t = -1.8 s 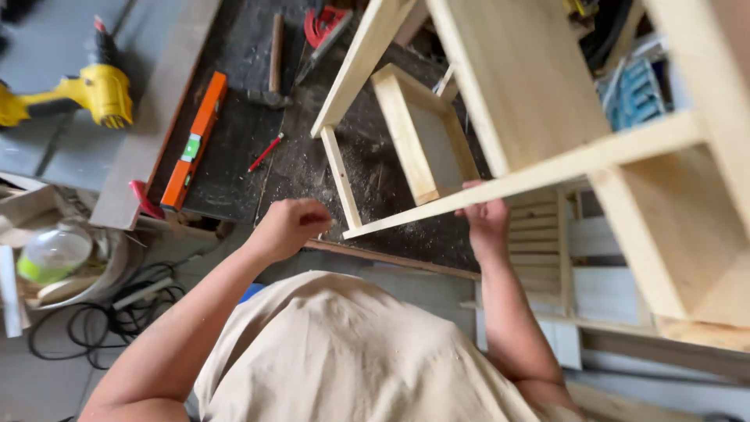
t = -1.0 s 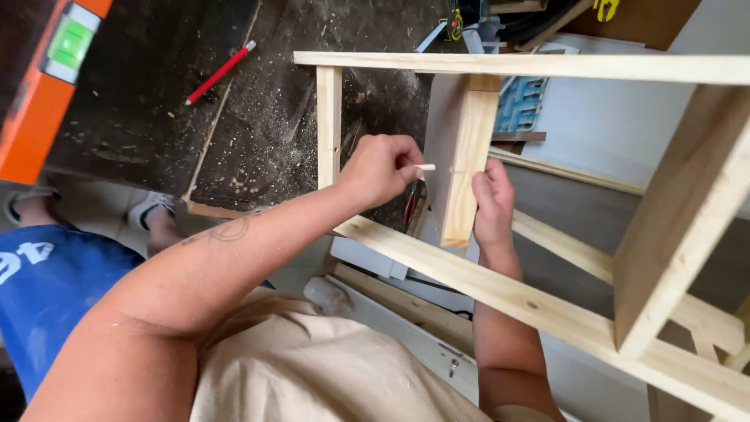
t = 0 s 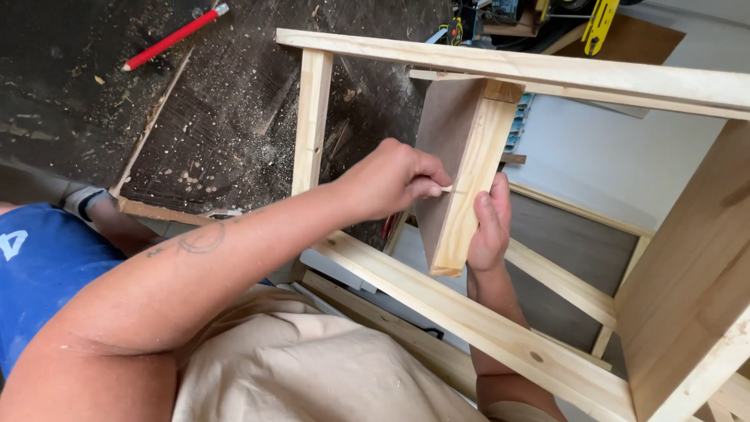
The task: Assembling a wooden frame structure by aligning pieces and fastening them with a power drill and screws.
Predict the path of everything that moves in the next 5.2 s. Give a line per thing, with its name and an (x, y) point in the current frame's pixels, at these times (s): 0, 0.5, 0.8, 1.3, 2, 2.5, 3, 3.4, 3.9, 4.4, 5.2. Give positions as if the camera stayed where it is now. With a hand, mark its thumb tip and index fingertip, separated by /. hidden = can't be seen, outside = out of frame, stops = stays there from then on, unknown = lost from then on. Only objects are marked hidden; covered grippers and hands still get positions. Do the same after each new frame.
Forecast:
shallow wooden tray: (465, 170) (470, 171) (468, 169) (401, 141) (376, 140) (381, 145) (380, 143) (377, 139) (379, 140) (389, 144) (393, 149)
small wooden dowel: (445, 189) (454, 185) (449, 185) (346, 162) (305, 161) (309, 162) (310, 161) hidden hidden hidden hidden
left hand: (444, 187)/(445, 189) (441, 190)/(445, 186) (438, 190)/(442, 185) (266, 206)/(262, 206) (318, 150)/(304, 131) (318, 150)/(318, 138) (317, 155)/(318, 142) (316, 155)/(316, 139) (316, 155)/(317, 139) (370, 148)/(309, 118) (361, 152)/(306, 115)
right hand: (481, 191)/(472, 184) (476, 189)/(474, 148) (471, 188)/(464, 150) (361, 173)/(378, 178) (330, 168)/(352, 167) (333, 166)/(349, 167) (336, 166)/(352, 166) (323, 163)/(341, 161) (325, 159)/(336, 149) (333, 285)/(350, 221) (305, 253)/(333, 230)

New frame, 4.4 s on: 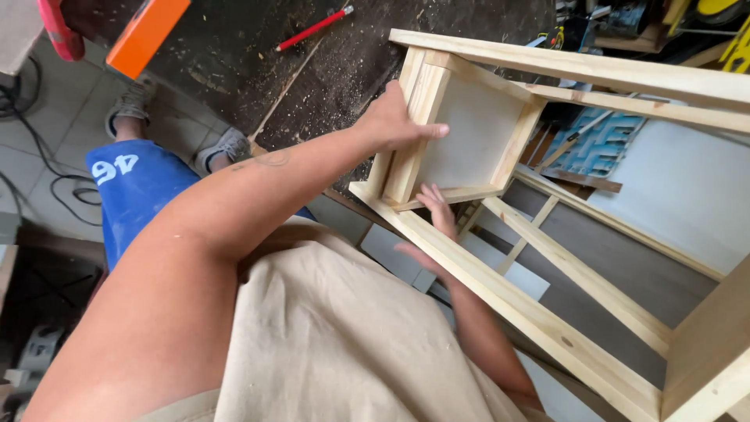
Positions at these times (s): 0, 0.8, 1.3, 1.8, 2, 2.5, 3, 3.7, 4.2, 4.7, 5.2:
shallow wooden tray: (466, 129) (469, 135) (469, 137) (467, 138) (465, 137) (456, 133) (480, 146) (540, 162) (534, 162) (541, 166) (531, 164)
left hand: (448, 128)/(400, 99) (440, 131)/(399, 96) (432, 118)/(385, 78) (431, 135)/(393, 113) (424, 134)/(379, 104) (390, 149)/(385, 124) (405, 145)/(401, 135) (368, 112)/(375, 110) (324, 96)/(317, 92) outside outside
right hand: (393, 246)/(418, 195) (374, 216)/(401, 201) (369, 218)/(400, 200) (369, 216)/(399, 198) (403, 231)/(405, 197) (399, 149)/(412, 146) (458, 166)/(465, 160) (536, 193)/(537, 172) (535, 195)/(531, 170) (542, 187)/(540, 172) (552, 184)/(544, 176)

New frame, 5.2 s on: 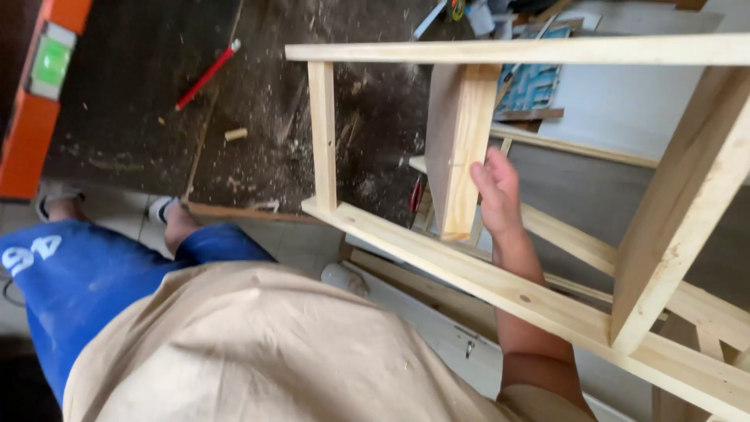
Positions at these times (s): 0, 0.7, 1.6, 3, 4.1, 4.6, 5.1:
shallow wooden tray: (461, 147) (452, 138) (442, 138) (443, 140) (443, 141) (444, 146) (448, 152)
yellow cordless drill: hidden (312, 199) (321, 186) (334, 184) (332, 184) (328, 185) (260, 194)
left hand: (81, 41)/(74, 50) (326, 230)/(319, 228) (340, 207)/(346, 206) (349, 203)/(358, 206) (348, 201)/(355, 204) (340, 200)/(350, 204) (274, 210)/(294, 212)
right hand: (483, 161)/(476, 154) (485, 133)/(494, 85) (488, 135)/(489, 79) (501, 135)/(488, 83) (493, 135)/(481, 87) (455, 138)/(467, 123) (458, 145)/(469, 124)

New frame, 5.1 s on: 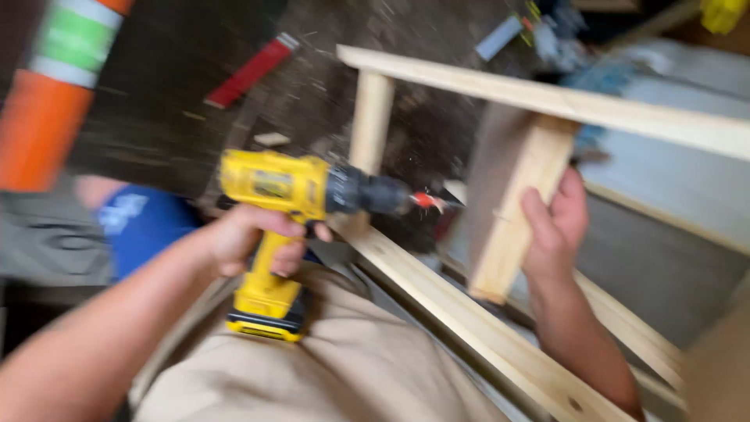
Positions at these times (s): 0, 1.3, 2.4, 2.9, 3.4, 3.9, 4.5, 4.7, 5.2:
shallow wooden tray: (516, 197) (515, 186) (511, 175) (510, 171) (508, 172) (507, 175) (503, 181) stops
small wooden dowel: (271, 140) (271, 140) (463, 204) (485, 202) (485, 203) (484, 207) stops
left hand: (298, 233)/(320, 237) (69, 32)/(86, 37) (443, 198)/(441, 202) (473, 195)/(468, 201) (480, 200)/(477, 202) (486, 202)/(474, 210) (475, 196)/(469, 211) (479, 193)/(472, 211) (475, 197)/(466, 226)
right hand: (533, 192)/(548, 167) (510, 191)/(525, 175) (539, 184)/(530, 168) (535, 180)/(528, 160) (526, 179)/(529, 140) (515, 183)/(532, 138) (514, 188)/(520, 143) (516, 187)/(523, 140) (510, 190)/(520, 145)

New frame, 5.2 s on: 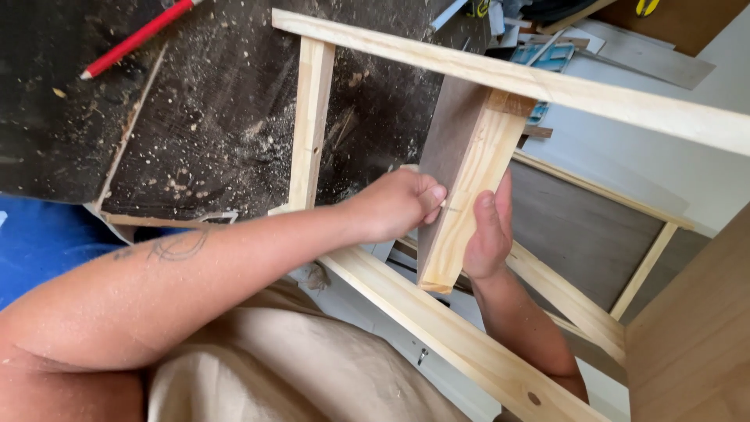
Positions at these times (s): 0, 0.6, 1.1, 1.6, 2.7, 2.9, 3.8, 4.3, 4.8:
shallow wooden tray: (471, 179) (470, 175) (471, 176) (468, 174) (384, 135) (383, 134) (368, 132) (381, 131) (404, 152)
small wooden dowel: (443, 203) (440, 201) (439, 202) (436, 200) (334, 159) (317, 152) hidden hidden hidden
left hand: (440, 192)/(431, 225) (448, 208)/(431, 206) (447, 205)/(430, 206) (439, 200)/(431, 201) (321, 162)/(329, 138) (312, 154)/(304, 117) (323, 196)/(303, 160) (345, 219)/(295, 175) (376, 152)/(298, 98)
right hand: (479, 190)/(488, 138) (489, 188)/(489, 138) (483, 186)/(482, 141) (485, 180)/(451, 174) (334, 146)/(337, 146) (337, 148)/(339, 144) (335, 149)/(345, 127) (340, 158)/(338, 155) (395, 207)/(388, 207)

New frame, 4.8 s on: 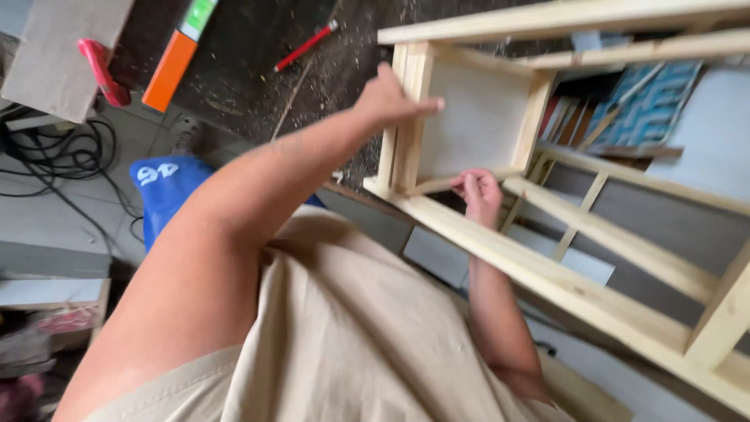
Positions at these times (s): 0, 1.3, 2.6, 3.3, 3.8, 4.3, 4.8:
shallow wooden tray: (471, 120) (472, 124) (449, 123) (456, 122) (458, 124) (464, 124) (469, 119)
left hand: (443, 108)/(390, 81) (396, 146)/(407, 153) (377, 75)/(409, 84) (388, 79)/(403, 83) (385, 81)/(403, 86) (413, 91)/(426, 89) (421, 62)/(425, 41)
right hand: (468, 175)/(462, 177) (412, 193)/(444, 192) (423, 168)/(432, 170) (427, 173)/(434, 172) (434, 178)/(434, 174) (422, 188)/(430, 172) (402, 160)/(429, 166)

